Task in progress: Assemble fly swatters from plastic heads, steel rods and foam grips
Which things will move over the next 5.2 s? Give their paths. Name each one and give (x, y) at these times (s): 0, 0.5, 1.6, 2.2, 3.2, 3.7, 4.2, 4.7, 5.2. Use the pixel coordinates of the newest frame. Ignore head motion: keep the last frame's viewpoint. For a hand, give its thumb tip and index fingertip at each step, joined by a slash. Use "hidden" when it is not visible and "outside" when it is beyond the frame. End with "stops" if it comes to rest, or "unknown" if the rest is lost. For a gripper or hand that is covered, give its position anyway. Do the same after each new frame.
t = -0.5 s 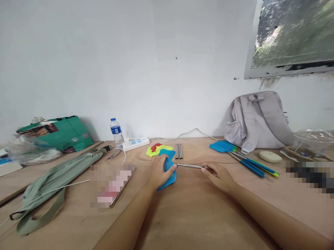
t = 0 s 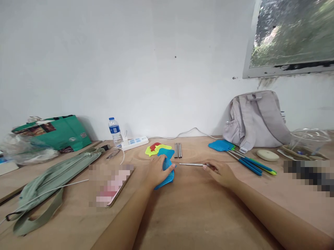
blue plastic swatter head: (166, 173) (167, 174) (155, 156) (120, 164) (140, 162) (146, 165) (146, 165) (151, 173) (151, 175)
telescopic steel rod: (194, 165) (192, 167) (189, 170) (150, 156) (172, 157) (182, 162) (186, 162) (186, 169) (187, 172)
blue foam grip: hidden hidden hidden (162, 182) (196, 169) (208, 160) (207, 161) (200, 168) (200, 171)
left hand: (174, 165)/(168, 163) (176, 167)/(170, 164) (183, 172)/(188, 165) (154, 155)/(153, 154) (168, 160)/(170, 158) (175, 164)/(178, 161) (175, 165)/(179, 160) (183, 171)/(186, 168) (186, 175)/(187, 173)
right hand: (205, 167)/(202, 166) (204, 170)/(201, 168) (192, 172)/(190, 175) (176, 190)/(167, 180) (198, 171)/(195, 170) (205, 162)/(207, 160) (213, 156)/(210, 160) (205, 163)/(205, 178) (205, 164)/(209, 177)

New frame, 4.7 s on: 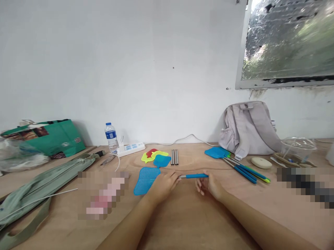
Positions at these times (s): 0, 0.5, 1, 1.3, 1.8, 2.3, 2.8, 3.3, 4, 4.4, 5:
blue plastic swatter head: (147, 181) (147, 183) (149, 173) (144, 170) (147, 176) (149, 180) (159, 185) (156, 182) (136, 173) (137, 172) (117, 169)
telescopic steel rod: (183, 176) (183, 179) (178, 173) (177, 171) (182, 177) (186, 178) (191, 182) (191, 178) (185, 171) (185, 172) (174, 174)
blue foam grip: (197, 176) (196, 179) (191, 173) (193, 171) (198, 178) (201, 176) (217, 178) (220, 172) (233, 168) (234, 172) (222, 181)
left hand: (179, 179)/(182, 175) (183, 183)/(184, 181) (176, 176)/(179, 173) (170, 172)/(169, 172) (178, 179)/(172, 181) (183, 180)/(177, 182) (189, 187)/(187, 187) (183, 183)/(182, 186) (161, 174)/(160, 178) (161, 172)/(162, 174) (174, 178)/(178, 173)
right hand: (201, 170)/(201, 186) (202, 171)/(206, 185) (198, 169)/(202, 181) (200, 167)/(203, 179) (195, 179)/(202, 184) (197, 174)/(202, 183) (195, 185)/(194, 186) (198, 179)/(199, 182) (212, 170)/(214, 173) (208, 173)/(210, 177) (198, 179)/(200, 184)

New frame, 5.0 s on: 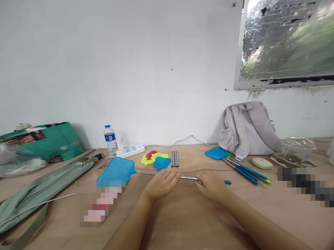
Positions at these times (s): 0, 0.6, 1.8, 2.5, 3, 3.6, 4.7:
blue plastic swatter head: (116, 172) (102, 173) (97, 172) (126, 146) (119, 163) (119, 163) (159, 165)
telescopic steel rod: (175, 176) (169, 170) (168, 169) (180, 157) (183, 165) (178, 166) (189, 175)
blue foam grip: (223, 182) (234, 169) (238, 168) (228, 167) (236, 168) (219, 170) (201, 183)
left hand: (174, 180)/(179, 175) (164, 173)/(164, 169) (153, 170)/(156, 169) (132, 160)/(118, 151) (116, 158)/(112, 154) (118, 161)/(112, 155) (158, 166)/(148, 158)
right hand: (198, 181)/(200, 186) (208, 171)/(211, 174) (213, 169)/(215, 173) (221, 166)/(224, 168) (228, 167)/(231, 170) (210, 173)/(214, 177) (194, 187)/(196, 188)

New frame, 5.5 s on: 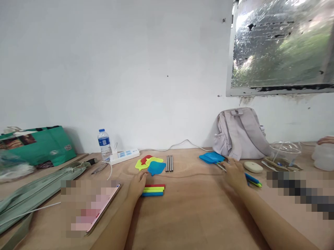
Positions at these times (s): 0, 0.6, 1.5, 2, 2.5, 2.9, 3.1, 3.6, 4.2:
blue plastic swatter head: (193, 162) (210, 158) stops
telescopic steel rod: (211, 171) (223, 167) stops
blue foam grip: (221, 182) (239, 178) stops
blue plastic swatter head: (157, 167) (157, 168) (153, 171) (148, 169) (127, 160) (137, 163) (148, 167) (150, 166) (150, 163)
telescopic steel rod: (172, 163) (172, 163) (177, 166) (192, 166) (193, 168) (179, 180) (176, 180) stops
left hand: (145, 174)/(149, 173) (146, 178)/(154, 173) (146, 177)/(143, 177) (138, 171)/(138, 172) (138, 167)/(137, 166) (152, 166)/(150, 165) (160, 169)/(157, 168) (162, 172)/(159, 171) (166, 169)/(162, 172)

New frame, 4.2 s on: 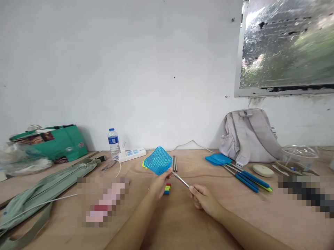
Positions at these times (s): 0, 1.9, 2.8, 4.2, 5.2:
blue plastic swatter head: (158, 161) hidden (218, 151) (162, 162) (138, 159)
telescopic steel rod: (183, 181) (199, 183) (206, 174) (182, 181) (172, 175)
blue foam grip: (166, 193) (183, 189) (195, 192) hidden hidden
left hand: (173, 168)/(169, 170) (188, 192)/(191, 190) (201, 196)/(199, 188) (176, 170)/(176, 171) (151, 161)/(152, 163)

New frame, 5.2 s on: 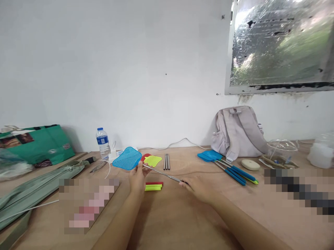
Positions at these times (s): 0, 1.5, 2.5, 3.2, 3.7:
blue plastic swatter head: (128, 159) (109, 156) (71, 169) (69, 175) (70, 174)
telescopic steel rod: (163, 174) (157, 179) (152, 175) (156, 172) (159, 171)
left hand: (142, 161)/(143, 163) (138, 163)/(143, 173) (103, 166)/(110, 173) (101, 167)/(107, 174) (100, 167)/(107, 174)
right hand: (181, 184)/(180, 186) (176, 187)/(183, 197) unknown

